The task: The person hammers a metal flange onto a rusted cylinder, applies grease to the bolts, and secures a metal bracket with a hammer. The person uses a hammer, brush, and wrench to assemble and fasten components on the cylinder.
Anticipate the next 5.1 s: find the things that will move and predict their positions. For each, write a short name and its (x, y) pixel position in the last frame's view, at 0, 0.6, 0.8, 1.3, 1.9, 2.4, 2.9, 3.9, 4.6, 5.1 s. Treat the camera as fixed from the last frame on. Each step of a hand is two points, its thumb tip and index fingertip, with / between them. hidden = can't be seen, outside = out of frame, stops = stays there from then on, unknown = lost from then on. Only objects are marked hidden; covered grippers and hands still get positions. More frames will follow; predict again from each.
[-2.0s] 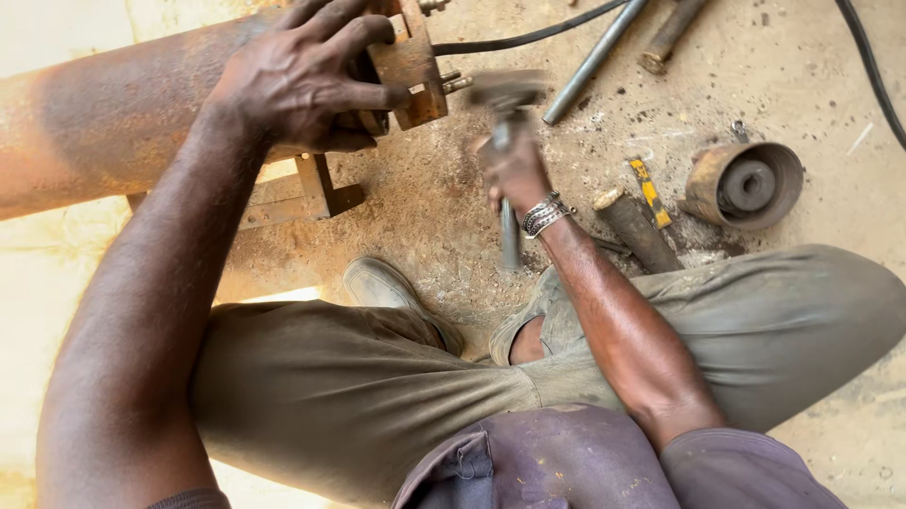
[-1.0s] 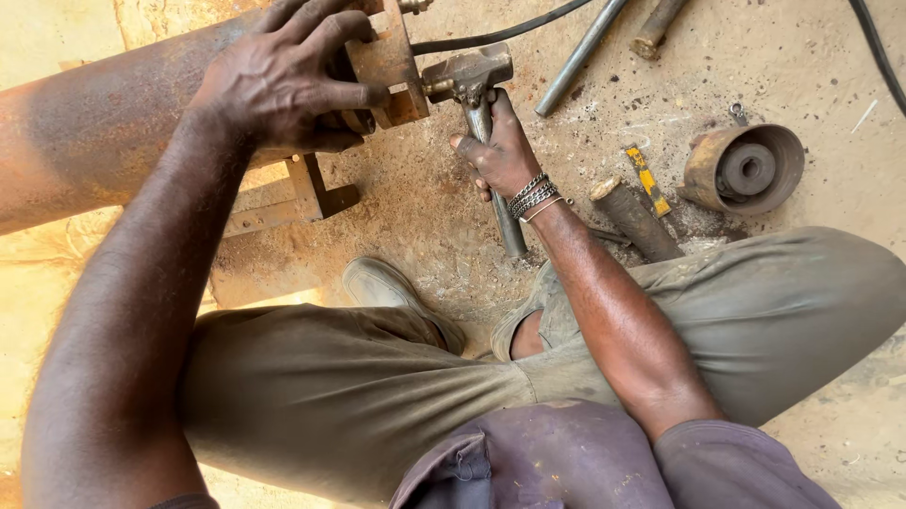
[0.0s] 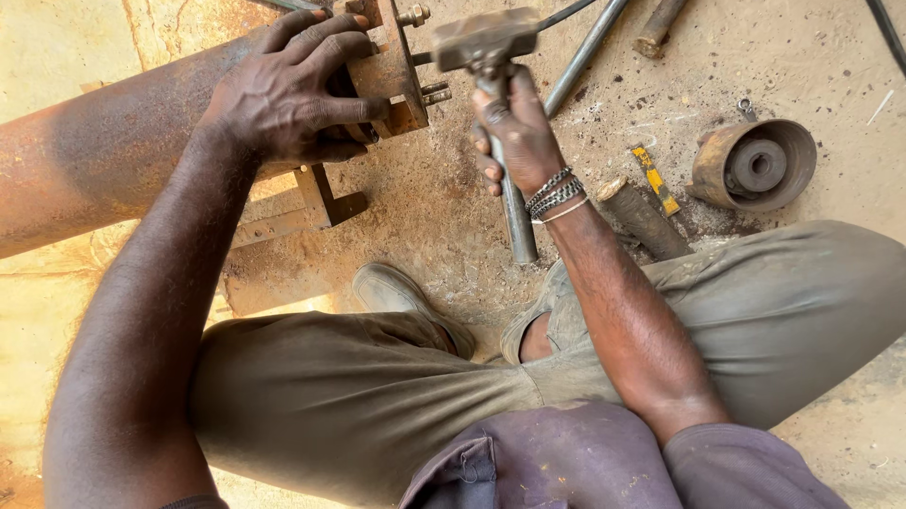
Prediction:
small steel-handled club hammer: (495, 96) (459, 104) (495, 89) (528, 88) (453, 114) (456, 102) (485, 103) (464, 86) (512, 24) (466, 55)
rusty slotted flange with bolts: (389, 68) (385, 71) (385, 68) (381, 78) stops
left hand: (361, 154)/(392, 111) (349, 157)/(386, 114) (338, 160)/(375, 118) (343, 159)/(369, 118) (341, 159)/(365, 117) (343, 166)/(363, 126) (346, 162)/(357, 133) (331, 173)/(359, 140) (346, 170)/(368, 138) (332, 147)/(378, 132)
right hand: (472, 94)/(482, 73) (458, 111)/(480, 66) (472, 82)/(486, 56) (478, 83)/(503, 56) (445, 121)/(464, 84) (433, 108)/(458, 48) (470, 135)/(492, 97) (464, 122)/(461, 94) (486, 100)/(487, 56) (474, 110)/(463, 74)

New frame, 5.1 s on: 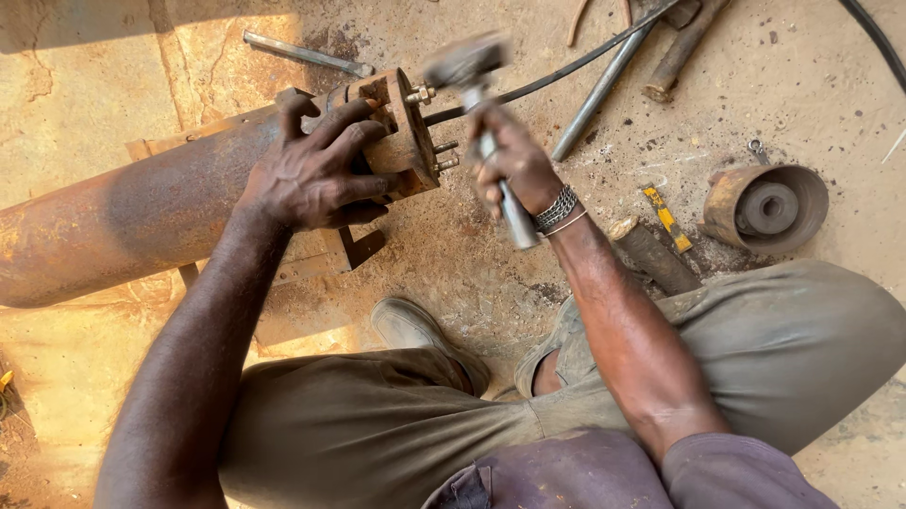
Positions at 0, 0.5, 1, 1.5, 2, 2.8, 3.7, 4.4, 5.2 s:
small steel-handled club hammer: (481, 116) (520, 166) (477, 176) (475, 172) (503, 218) (489, 209) (466, 169) (471, 159) (510, 131)
large rusty metal cylinder: (156, 212) (174, 209) (174, 209) (181, 210) (167, 209) (183, 168) (172, 184) (170, 187) (177, 180)
rusty slotted flange with bolts: (396, 133) (401, 130) (399, 128) (399, 127) (398, 132) (396, 147) (389, 163) stops
left hand: (355, 199)/(398, 185) (379, 209)/(401, 181) (381, 206)/(401, 179) (379, 200)/(404, 175) (343, 116)/(334, 77) (383, 243)/(405, 197) (353, 235)/(385, 232) stops
right hand: (490, 165)/(479, 133) (504, 225)/(500, 193) (494, 240)/(479, 206) (487, 236)/(478, 201) (497, 247)/(490, 234) (490, 218)/(483, 224) (481, 191)/(476, 188) (478, 188)/(462, 202) (501, 197)/(503, 170)

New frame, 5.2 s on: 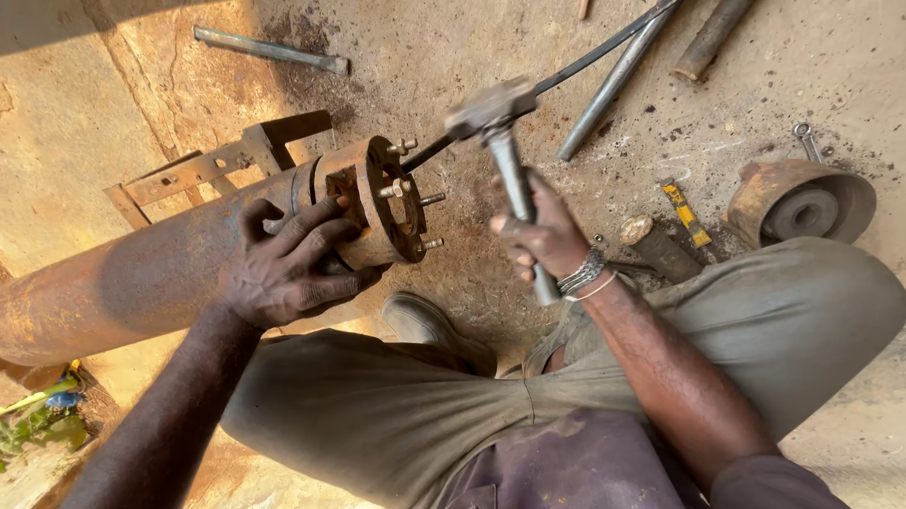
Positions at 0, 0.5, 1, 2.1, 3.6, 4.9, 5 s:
small steel-handled club hammer: (507, 158) (464, 193) (506, 209) (515, 210) (547, 209) (515, 213) (526, 207)
large rusty metal cylinder: (156, 276) (150, 281) (133, 290) (143, 279) (140, 294) (144, 296) (145, 288)
rusty slotted flange with bolts: (372, 201) (370, 200) (372, 200) (433, 111) (379, 171) (372, 172) (371, 160)
left hand: (347, 286)/(372, 280) (344, 286)/(368, 273) (311, 197)/(297, 155) (322, 158)/(312, 118) (380, 206)/(320, 156) (344, 189)/(306, 139) (318, 168)/(293, 127)
right hand: (500, 222)/(503, 184) (468, 251)/(468, 208) (520, 231)/(520, 187) (478, 145)/(443, 139) (545, 193)/(512, 200) (498, 211)/(500, 206) (504, 216)/(515, 196)

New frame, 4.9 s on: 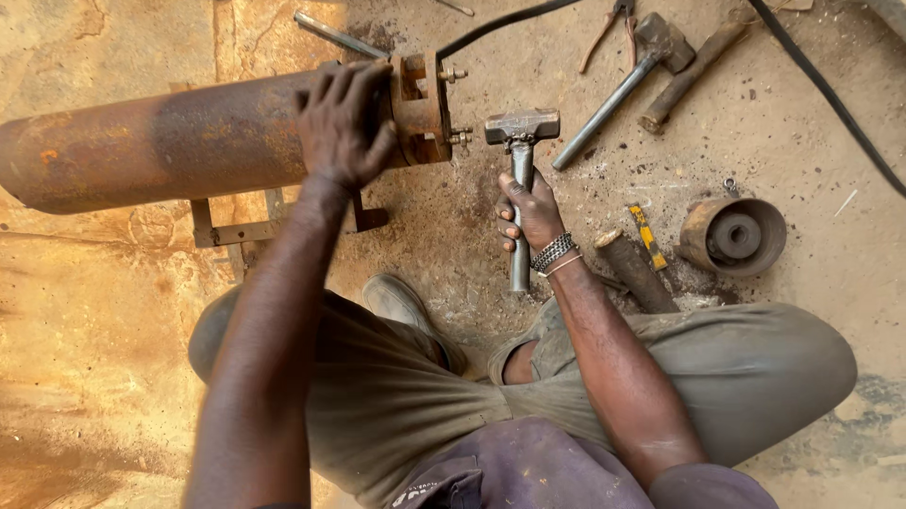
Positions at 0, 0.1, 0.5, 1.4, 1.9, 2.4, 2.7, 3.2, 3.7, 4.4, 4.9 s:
small steel-handled club hammer: (522, 170) (524, 193) (520, 225) (511, 231) (511, 231) (513, 230) (515, 230) (486, 231) (438, 226) (463, 199) (430, 235)
left hand: (394, 115)/(382, 65) (379, 96)/(369, 64) (351, 81)/(346, 73) (344, 81)/(347, 76) (344, 83)/(344, 73) (354, 79)/(350, 73) (364, 77)/(358, 66) (389, 82)/(382, 43) (403, 87)/(390, 42) (381, 75)/(378, 47) (377, 70)/(371, 49)
right hand: (506, 179)/(505, 182) (502, 207)/(512, 197) (517, 244)/(530, 207) (511, 257)/(522, 216) (505, 256)/(523, 217) (506, 255)/(523, 222) (508, 255)/(526, 222) (480, 232)/(493, 232) (438, 231)/(456, 227) (455, 214)/(469, 206) (443, 233)/(458, 231)

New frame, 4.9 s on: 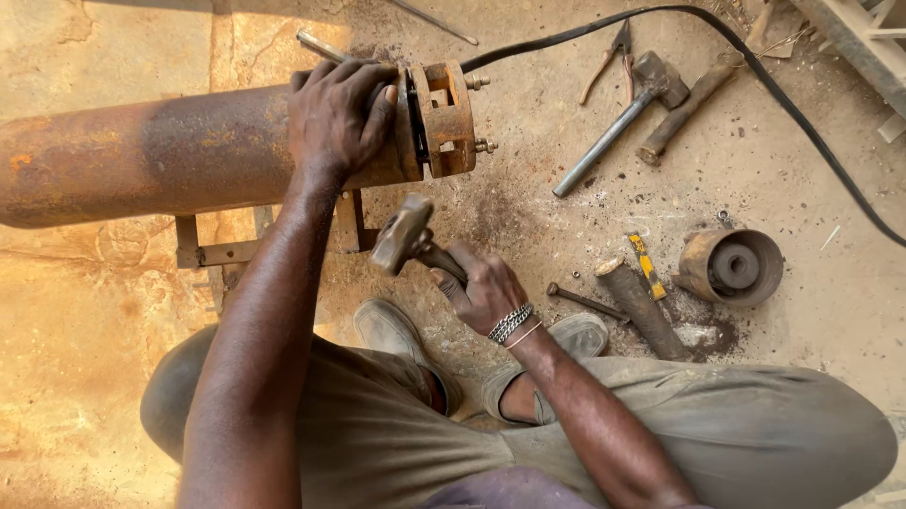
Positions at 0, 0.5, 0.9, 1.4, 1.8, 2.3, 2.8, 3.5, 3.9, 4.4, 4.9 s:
small steel-handled club hammer: (436, 259) (488, 216) (487, 214) (518, 209) (536, 222) (545, 200) (582, 106) (477, 72) (485, 83) (509, 109) (513, 99)
large rusty metal cylinder: (191, 153) (198, 154) (199, 153) (200, 156) (193, 153) (192, 165) (210, 165) stops
rusty slotted flange with bolts: (443, 119) (443, 119) (443, 119) (443, 119) (443, 119) (443, 119) (443, 119) (455, 110) (461, 127) (457, 135) (456, 158)
long black cable: (728, 34) (728, 34) (728, 34) (728, 34) (728, 34) (728, 34) (728, 34) (728, 34) (728, 34) (728, 34) (749, 163)
left hand: (390, 89)/(383, 69) (392, 90)/(386, 68) (392, 90)/(383, 64) (397, 93)/(384, 66) (433, 68)/(407, 56) (491, 108)/(453, 83) (437, 217)/(426, 222) (463, 220)/(446, 216) (466, 227)/(471, 210) (466, 225)/(440, 212) (460, 190)/(457, 196)
right hand: (449, 257)/(462, 256) (475, 241)/(481, 240) (474, 236)/(483, 241) (520, 209)/(512, 235) (510, 220)/(516, 225) (523, 192)/(532, 194) (560, 98)/(576, 57) (431, 80)/(412, 63) (438, 90)/(417, 75) (478, 121)/(478, 122) (619, 182)/(574, 167)

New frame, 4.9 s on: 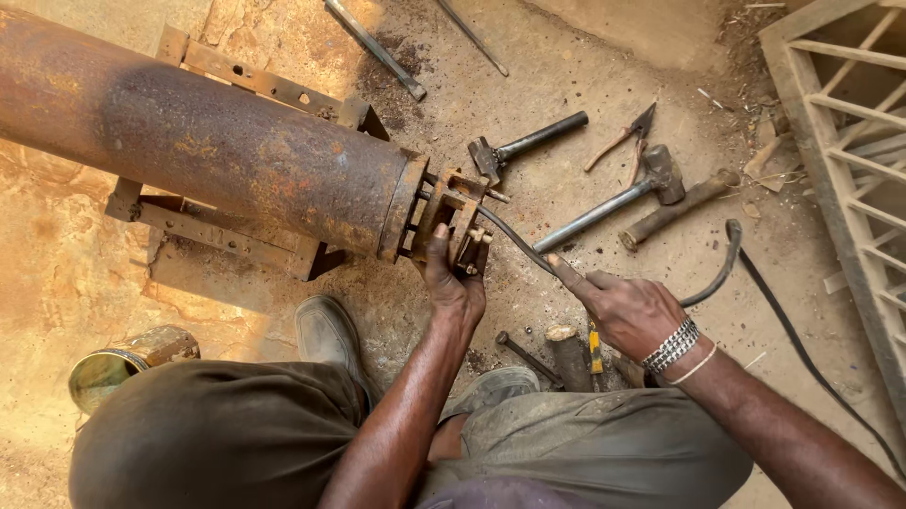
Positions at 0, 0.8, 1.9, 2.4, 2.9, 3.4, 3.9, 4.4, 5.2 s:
rusty slotted flange with bolts: (453, 226) (613, 288) (702, 323) (659, 289) (680, 317) (629, 302) (621, 296) stops
long black cable: (715, 283) (704, 247) (528, 203) outside outside (207, 18) outside stops
left hand: (446, 231)/(441, 225) (586, 293)/(555, 275) (259, 104)/(250, 84) (631, 233)/(581, 222) outside (455, 168)/(500, 131) (330, 272)/(346, 160) (385, 259)/(401, 134) (411, 190)/(427, 147)
right hand: (598, 275)/(562, 246) (581, 300)/(606, 296) (716, 293)/(718, 306) (680, 272)/(681, 266) (713, 295)/(701, 305) (624, 281)/(652, 306) (580, 276)/(606, 272) (485, 172)/(464, 168) (449, 203)/(403, 170)

